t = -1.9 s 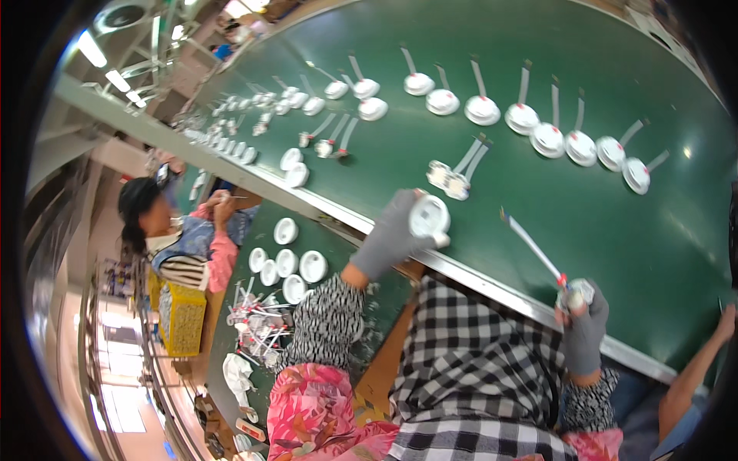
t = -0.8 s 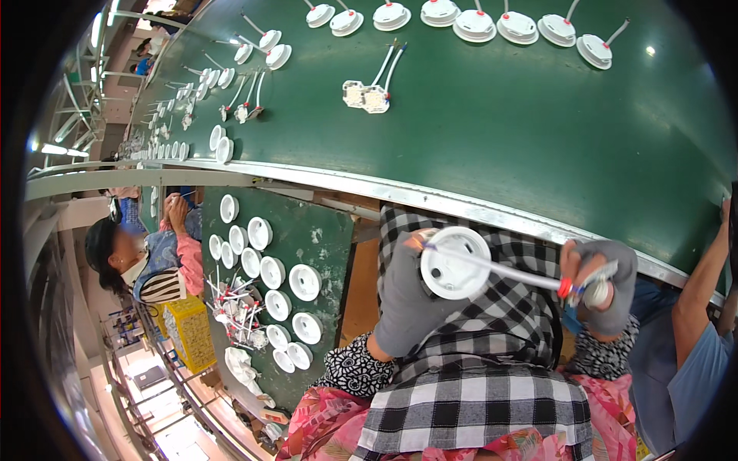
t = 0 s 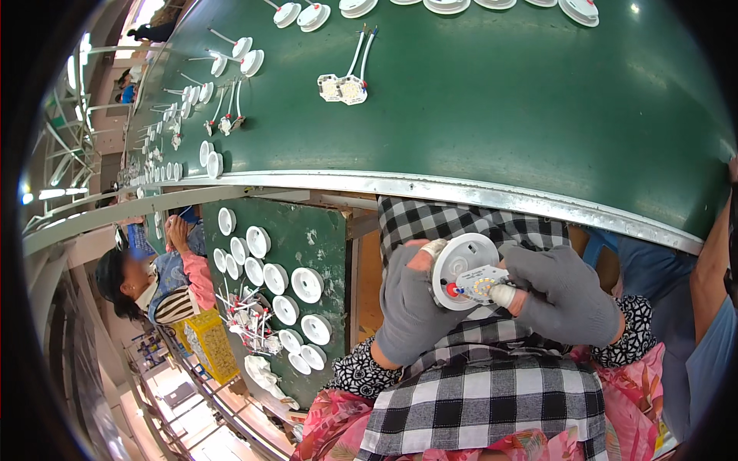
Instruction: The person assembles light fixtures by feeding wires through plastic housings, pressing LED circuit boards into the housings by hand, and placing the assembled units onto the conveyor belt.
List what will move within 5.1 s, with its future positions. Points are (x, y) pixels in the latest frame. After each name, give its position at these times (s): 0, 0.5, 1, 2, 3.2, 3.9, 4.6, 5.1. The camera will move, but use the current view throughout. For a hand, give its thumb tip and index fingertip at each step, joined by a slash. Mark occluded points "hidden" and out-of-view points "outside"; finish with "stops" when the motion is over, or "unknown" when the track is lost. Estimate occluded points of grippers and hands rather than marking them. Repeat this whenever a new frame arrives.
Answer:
white round plastic housing: (466, 271) (463, 274) (471, 282) (488, 303) (499, 286) (480, 319) (483, 322) (472, 316)
LED circuit board with white wire: (482, 282) (469, 286) (480, 292) hidden (512, 289) (482, 323) (484, 321) (476, 320)
left hand: (481, 289)/(445, 248) (485, 299)/(446, 249) (463, 308)/(442, 243) (467, 315)/(478, 300) (485, 336)/(471, 273) (488, 365)/(483, 285) (483, 339)/(487, 288) (463, 310)/(473, 279)
right hand: (505, 299)/(498, 272) (485, 310)/(483, 271) (467, 326)/(481, 242) (493, 330)/(478, 261) (479, 317)/(497, 263) (515, 341)/(490, 338) (518, 337)/(495, 338) (505, 320)/(489, 297)

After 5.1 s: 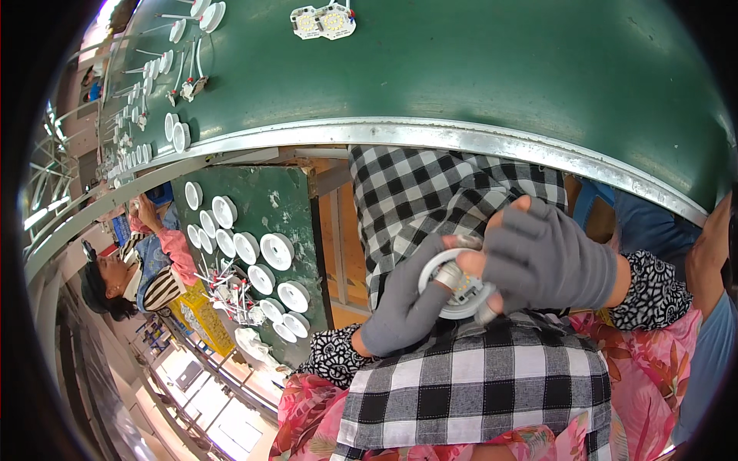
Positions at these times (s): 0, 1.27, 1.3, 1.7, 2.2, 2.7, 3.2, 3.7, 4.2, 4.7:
white round plastic housing: (454, 284) (456, 279) (455, 275) (454, 277) (454, 262) (469, 256) (570, 49) hidden hidden hidden
LED circuit board with white wire: (460, 287) (454, 278) (453, 274) (452, 278) (450, 259) (466, 257) (566, 57) hidden hidden hidden
LED circuit board with white wire: (336, 22) (336, 22) (336, 22) (336, 22) (336, 22) (336, 22) (336, 22) (370, 20) (515, 189) (572, 235)
left hand: (445, 275)/(455, 237) (477, 329)/(467, 246) (477, 323)/(464, 242) (473, 319)/(461, 231) (479, 307)/(448, 223) (487, 299)/(464, 213) (486, 203)/(415, 72) (390, 16)/(380, 3) (446, 176)/(431, 134) (382, 209)/(409, 207)
right hand: (494, 287)/(474, 262) (460, 271)/(449, 259) (460, 270)/(446, 256) (464, 275)/(449, 242) (464, 257)/(449, 241) (464, 265)/(458, 234) (591, 46)/(577, 22) unknown

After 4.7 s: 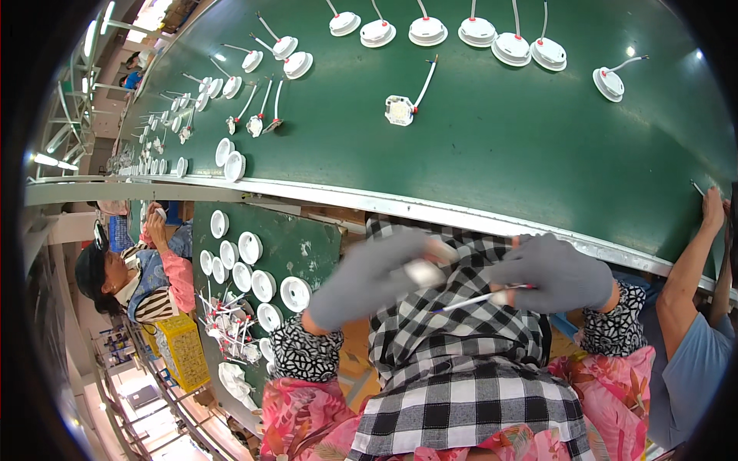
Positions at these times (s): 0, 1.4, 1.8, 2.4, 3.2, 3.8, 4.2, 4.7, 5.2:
white round plastic housing: (234, 166) (239, 164) (330, 176) (479, 253) (411, 284) (449, 309) (450, 324) (456, 307) (453, 312)
LED circuit board with white wire: (542, 288) (541, 167) (542, 159) (514, 273) (567, 296) (461, 311) (460, 333) (463, 311) (457, 316)
left hand: (415, 260)/(428, 265) (252, 165)/(226, 167) (344, 202)/(315, 129) (493, 296)/(466, 220) (422, 315)/(411, 243) (444, 348)/(455, 272) (430, 361)/(458, 289) (429, 317)/(439, 298) (428, 320)/(441, 299)
right hand: (502, 292)/(504, 286) (549, 159)/(541, 167) (550, 154)/(528, 151) (481, 271)/(499, 256) (599, 160)/(590, 144) (465, 327)/(468, 304) (466, 346)/(438, 281) (461, 327)/(449, 263) (454, 332)/(444, 264)

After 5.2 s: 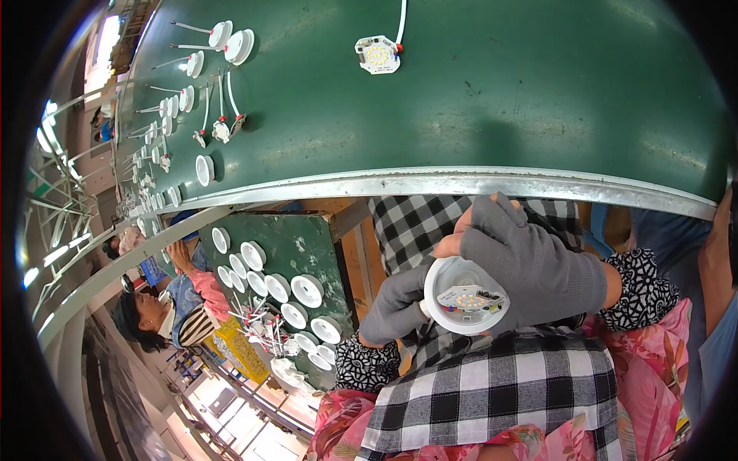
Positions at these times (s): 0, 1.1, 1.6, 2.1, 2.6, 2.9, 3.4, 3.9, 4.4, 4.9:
white round plastic housing: (466, 294) (505, 316) (516, 331) (507, 309) (487, 290) (483, 302) (480, 305) (490, 330) stops
LED circuit board with white wire: (469, 301) (519, 310) (515, 309) (511, 308) (492, 285) (485, 302) (479, 306) (490, 332) stops
left hand: (437, 307)/(451, 279) (461, 336)/(458, 345) (455, 313)/(450, 351) (454, 305)/(439, 294) (503, 319)/(469, 252) (493, 345)/(475, 265) (494, 343)/(473, 270) (486, 355)/(485, 299) (488, 363)/(485, 300) (481, 327)/(494, 303)
right hand: (468, 320)/(440, 251) (500, 353)/(490, 299) (507, 363)/(509, 318) (497, 338)/(502, 290) (484, 315)/(492, 239) (513, 315)/(487, 309) (517, 320)/(491, 315) (526, 347)/(505, 346) (521, 351)/(501, 348) (517, 343)/(499, 340)

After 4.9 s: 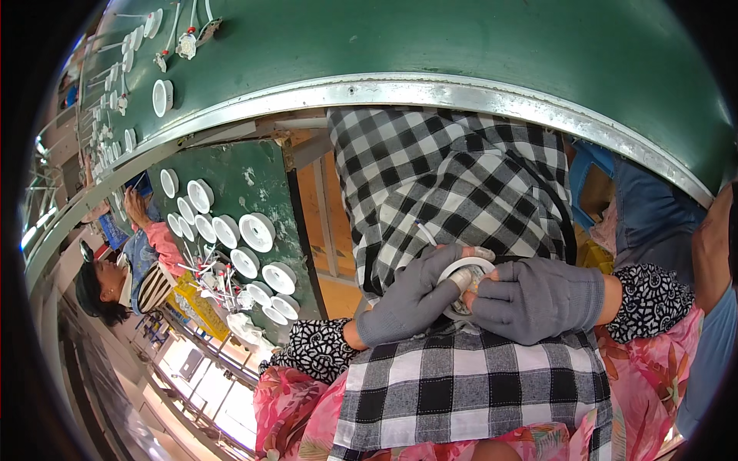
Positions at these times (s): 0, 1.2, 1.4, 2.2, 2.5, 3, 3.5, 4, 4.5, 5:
white round plastic housing: (467, 288) (463, 268) (462, 260) (462, 253) (452, 244) (449, 228) (597, 254) hidden hidden hidden
LED circuit board with white wire: (469, 288) (460, 270) (459, 260) (459, 253) (449, 241) (446, 226) (510, 111) outside hidden hidden
LED circuit board with white wire: (209, 31) (209, 31) (209, 31) (209, 31) (209, 31) (209, 31) (209, 31) (209, 31) (407, 102) (564, 270)
left hand: (461, 280)/(475, 252) (469, 313)/(465, 232) (471, 309)/(465, 225) (481, 294)/(460, 212) (473, 286)/(436, 207) (473, 276)/(427, 199) (415, 215)/(426, 148) (214, 6)/(203, 15) (400, 72)/(372, 67) (440, 199)/(464, 177)
right hand: (501, 300)/(481, 297) (463, 265)/(461, 257) (461, 256)/(458, 248) (460, 255)/(455, 239) (456, 256)/(447, 227) (456, 229)/(446, 213) (570, 199)/(533, 169) unknown

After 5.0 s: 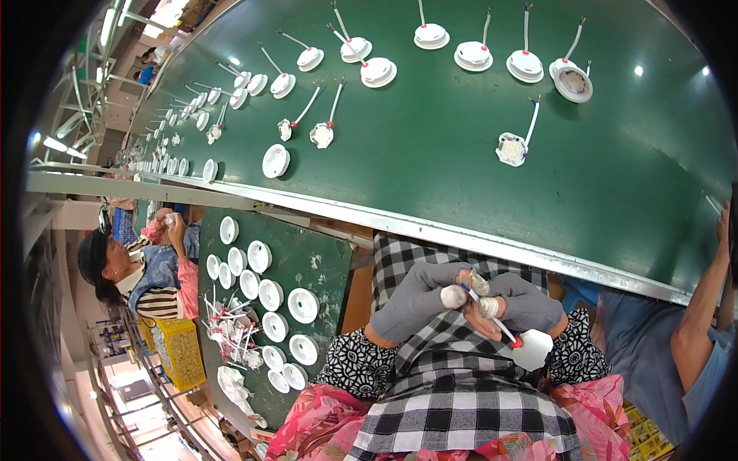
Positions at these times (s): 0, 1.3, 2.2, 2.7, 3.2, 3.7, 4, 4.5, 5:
white round plastic housing: (276, 161) (276, 161) (281, 166) (433, 248) (507, 269) (461, 284) (449, 293) (443, 286) (447, 281)
LED circuit board with white wire: (532, 349) (517, 279) (526, 261) (559, 214) (569, 261) (609, 292) (584, 294) (561, 315) (529, 324)
left hand: (465, 294)/(476, 289) (426, 320)/(435, 305) (298, 175)/(263, 156) (418, 267)/(436, 191) (502, 316)/(505, 218) (460, 320)/(456, 247) (444, 329)/(449, 257) (443, 321)/(438, 251) (439, 309)/(434, 254)
right hand: (487, 306)/(488, 329) (529, 260)/(502, 286) (539, 246)/(530, 256) (571, 221)/(551, 210) (567, 263)/(543, 261) (602, 307)/(593, 305) (594, 302)/(585, 309) (551, 336)/(545, 323) (518, 344)/(518, 322)

